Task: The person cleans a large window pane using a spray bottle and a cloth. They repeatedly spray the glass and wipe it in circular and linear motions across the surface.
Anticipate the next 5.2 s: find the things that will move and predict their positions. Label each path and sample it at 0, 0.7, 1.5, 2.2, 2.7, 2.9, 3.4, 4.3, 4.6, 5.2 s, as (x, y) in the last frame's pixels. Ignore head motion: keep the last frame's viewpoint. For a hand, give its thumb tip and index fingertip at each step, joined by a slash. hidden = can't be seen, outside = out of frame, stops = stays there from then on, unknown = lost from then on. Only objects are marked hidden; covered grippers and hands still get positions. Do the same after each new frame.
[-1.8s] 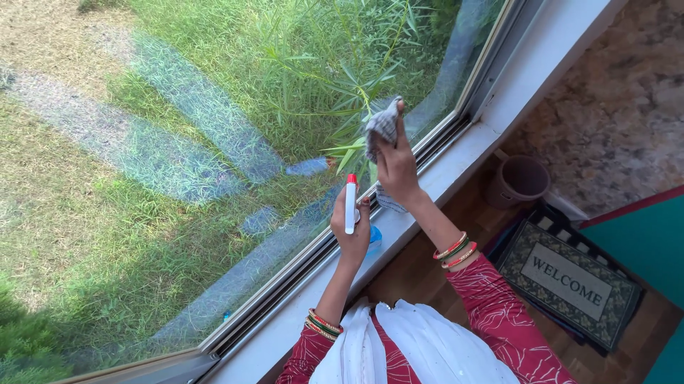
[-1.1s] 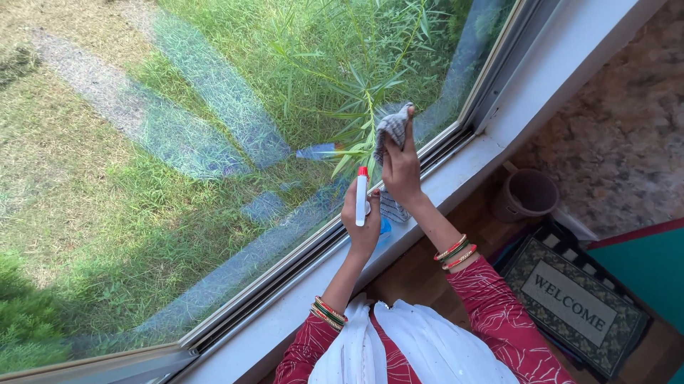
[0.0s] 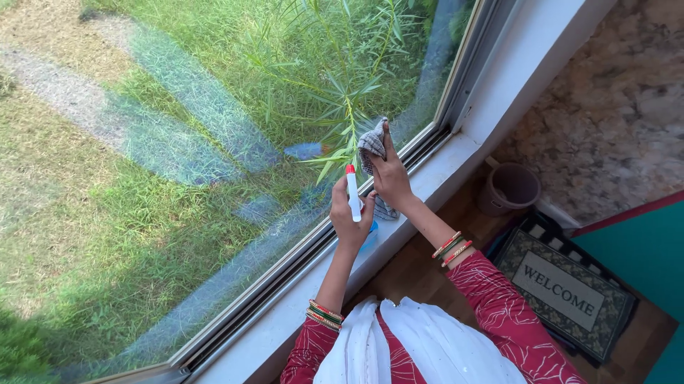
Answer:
spray bottle with red nozzle: (356, 205) (357, 201) (376, 187) (374, 190) (381, 189) (381, 188) (382, 194) (402, 178) (416, 167) (418, 155)
grey checked cloth: (373, 149) (380, 135) (386, 129) (379, 139) (395, 111) (383, 136) (382, 121) (401, 125) (425, 103) (436, 99)
left hand: (371, 194)/(348, 175) (372, 191)/(348, 171) (389, 173)/(371, 156) (386, 176)/(362, 160) (393, 175)/(370, 159) (393, 175)/(369, 160) (393, 179)/(368, 163) (415, 163)/(393, 148) (426, 154)/(407, 136) (431, 142)/(410, 126)
right hand: (374, 162)/(364, 145) (379, 146)/(377, 122) (384, 146)/(376, 130) (379, 153)/(368, 143) (393, 129)/(385, 113) (381, 150)/(370, 139) (382, 138)/(368, 127) (399, 138)/(387, 122) (423, 114)/(418, 94) (433, 107)/(431, 86)

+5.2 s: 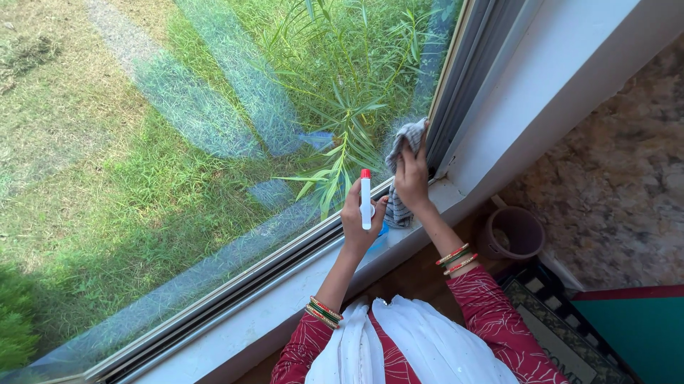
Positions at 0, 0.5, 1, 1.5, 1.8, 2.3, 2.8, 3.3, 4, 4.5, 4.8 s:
spray bottle with red nozzle: (368, 210) (371, 200) (364, 203) (369, 211) (362, 215) (336, 231) (326, 241) (302, 254) (292, 262) (257, 282) (240, 292)
grey checked cloth: (405, 147) (386, 148) (396, 133) (400, 153) (381, 149) (381, 165) (364, 192) (340, 198) (321, 203) (313, 213) (270, 226)
left hand: (384, 199)/(363, 178) (389, 190)/(365, 170) (381, 194)/(358, 173) (389, 204)/(364, 178) (381, 204)/(358, 181) (353, 218)/(332, 198) (342, 226)/(320, 206) (318, 237)/(294, 220) (309, 247)/(284, 230) (273, 265)/(249, 248) (259, 274)/(233, 257)
right hand: (402, 155)/(401, 132) (383, 165)/(377, 147) (390, 147)/(387, 125) (392, 163)/(400, 141) (377, 166)/(368, 150) (370, 177)/(369, 154) (349, 203)/(340, 183) (326, 214)/(310, 201) (302, 218)/(289, 204) (297, 220)/(292, 198) (261, 244)/(245, 230)

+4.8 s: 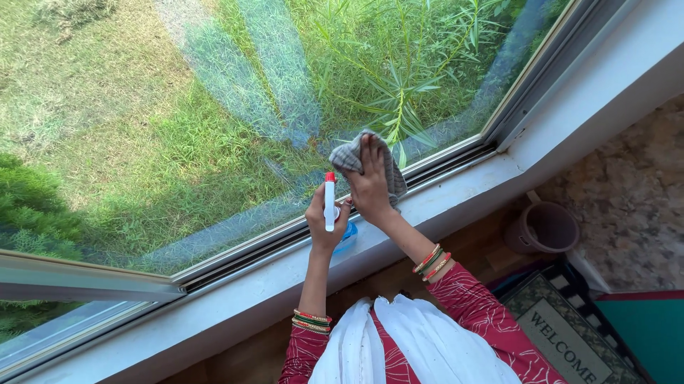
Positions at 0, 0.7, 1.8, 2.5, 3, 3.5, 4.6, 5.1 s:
spray bottle with red nozzle: (331, 212) (323, 220) (297, 229) (302, 237) (300, 246) (260, 253) (241, 263) (244, 265)
grey checked cloth: (361, 160) (355, 164) (337, 189) (330, 190) (325, 185) (310, 205) (284, 197) (280, 193)
left hand: (349, 199)/(330, 180) (342, 209)/(324, 188) (316, 219)/(296, 196) (320, 225)/(300, 202) (319, 234)/(294, 210) (280, 241)/(259, 220) (260, 249)/(238, 230) (260, 250)/(241, 232)
right hand: (349, 176)/(339, 160) (346, 177)/(337, 157) (327, 200)/(321, 181) (317, 204)/(308, 190) (311, 198)/(307, 176) (286, 214)/(285, 196) (279, 213)/(266, 197) (281, 207)/(267, 187)

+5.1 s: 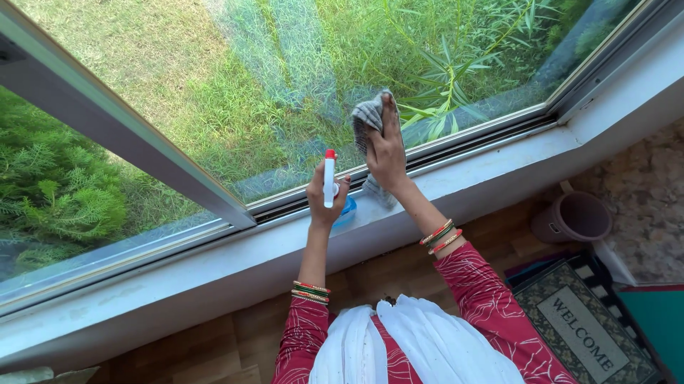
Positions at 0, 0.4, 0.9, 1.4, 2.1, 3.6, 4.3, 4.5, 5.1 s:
spray bottle with red nozzle: (331, 189) (308, 200) (265, 206) (249, 209) (237, 221) (225, 229) (225, 230) (238, 225) (246, 221)
grey checked cloth: (372, 124) (349, 163) (313, 156) (301, 158) (275, 162) (275, 162) (289, 189) (292, 175) (291, 173)
left hand: (347, 177)/(332, 157) (323, 188)/(308, 167) (281, 192)/(264, 174) (267, 196)/(249, 176) (255, 207)/(234, 188) (246, 215)/(225, 195) (247, 216)/(224, 194) (257, 214)/(235, 189) (265, 212)/(243, 186)
right hand: (370, 138)/(362, 117) (332, 175)/(323, 158) (302, 168)/(292, 151) (286, 169)/(281, 151) (262, 173)/(252, 153) (259, 174)/(258, 155) (268, 199)/(256, 187) (275, 186)/(279, 168) (275, 184)/(268, 167)

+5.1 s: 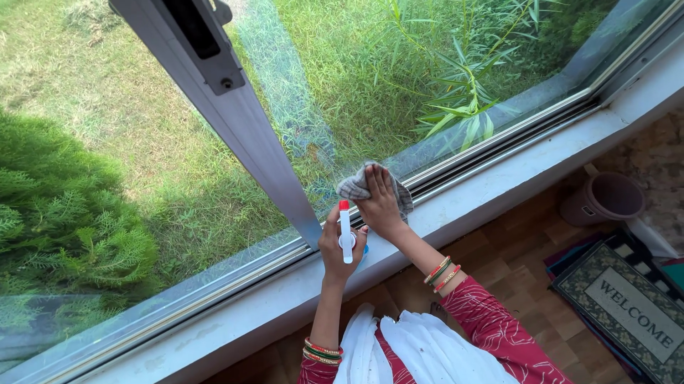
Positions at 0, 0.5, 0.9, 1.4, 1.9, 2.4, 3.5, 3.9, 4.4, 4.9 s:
spray bottle with red nozzle: (346, 240) (352, 237) (378, 221) (392, 211) (402, 206) (393, 211) (392, 222) (409, 214) (411, 204) (425, 193)
grey checked cloth: (370, 186) (417, 166) (419, 135) (430, 159) (439, 143) (417, 162) (418, 173) (447, 144) (427, 156) (468, 132)
left hand: (362, 227)/(340, 204) (368, 223)/(348, 202) (395, 209)/(377, 187) (408, 199)/(389, 178) (415, 192)/(395, 172) (408, 196)/(384, 176) (408, 205)/(385, 184) (423, 201)/(402, 176) (425, 191)/(405, 169) (439, 180)/(419, 160)
right hand: (353, 198)/(347, 183) (413, 156)/(427, 131) (403, 149)/(392, 132) (424, 169)/(417, 151) (431, 149)/(428, 129) (404, 176)/(399, 173) (407, 188)/(395, 182) (441, 150)/(436, 134) (419, 173)/(406, 164) (466, 136)/(462, 117)

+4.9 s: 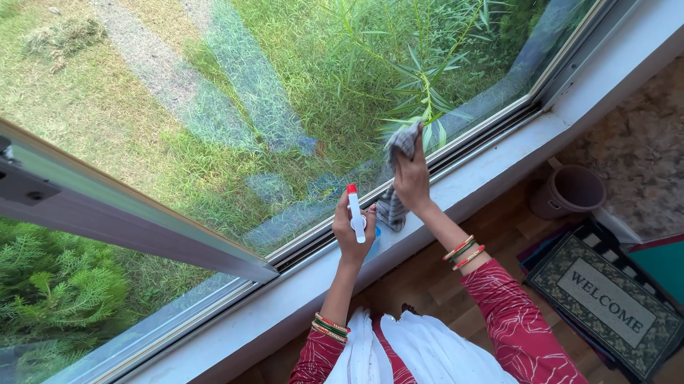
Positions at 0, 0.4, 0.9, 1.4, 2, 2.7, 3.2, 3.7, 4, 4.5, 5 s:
spray bottle with red nozzle: (358, 222) (367, 216) (367, 214) (357, 219) (364, 209) (380, 205) (381, 211) (386, 202) (394, 197) (403, 188) (418, 182)
grey checked cloth: (400, 155) (396, 141) (393, 174) (381, 173) (392, 164) (411, 140) (380, 162) (399, 133) (419, 143) (439, 114) (439, 144)
left hand: (372, 207)/(349, 189) (381, 200)/(360, 183) (381, 200)/(358, 183) (372, 203)/(346, 187) (377, 197)/(354, 180) (394, 191)/(368, 175) (393, 194)/(369, 181) (400, 189)/(375, 174) (409, 182)/(384, 168) (418, 174)/(392, 160) (432, 169)/(407, 155)
right hand: (398, 159)/(392, 141) (392, 155)/(377, 142) (377, 191)/(372, 178) (358, 194)/(359, 183) (378, 171)/(375, 153) (406, 149)/(402, 132) (371, 173)/(365, 168) (399, 139)/(394, 118) (415, 149)/(409, 136) (434, 120)/(430, 106) (420, 153)/(411, 141)

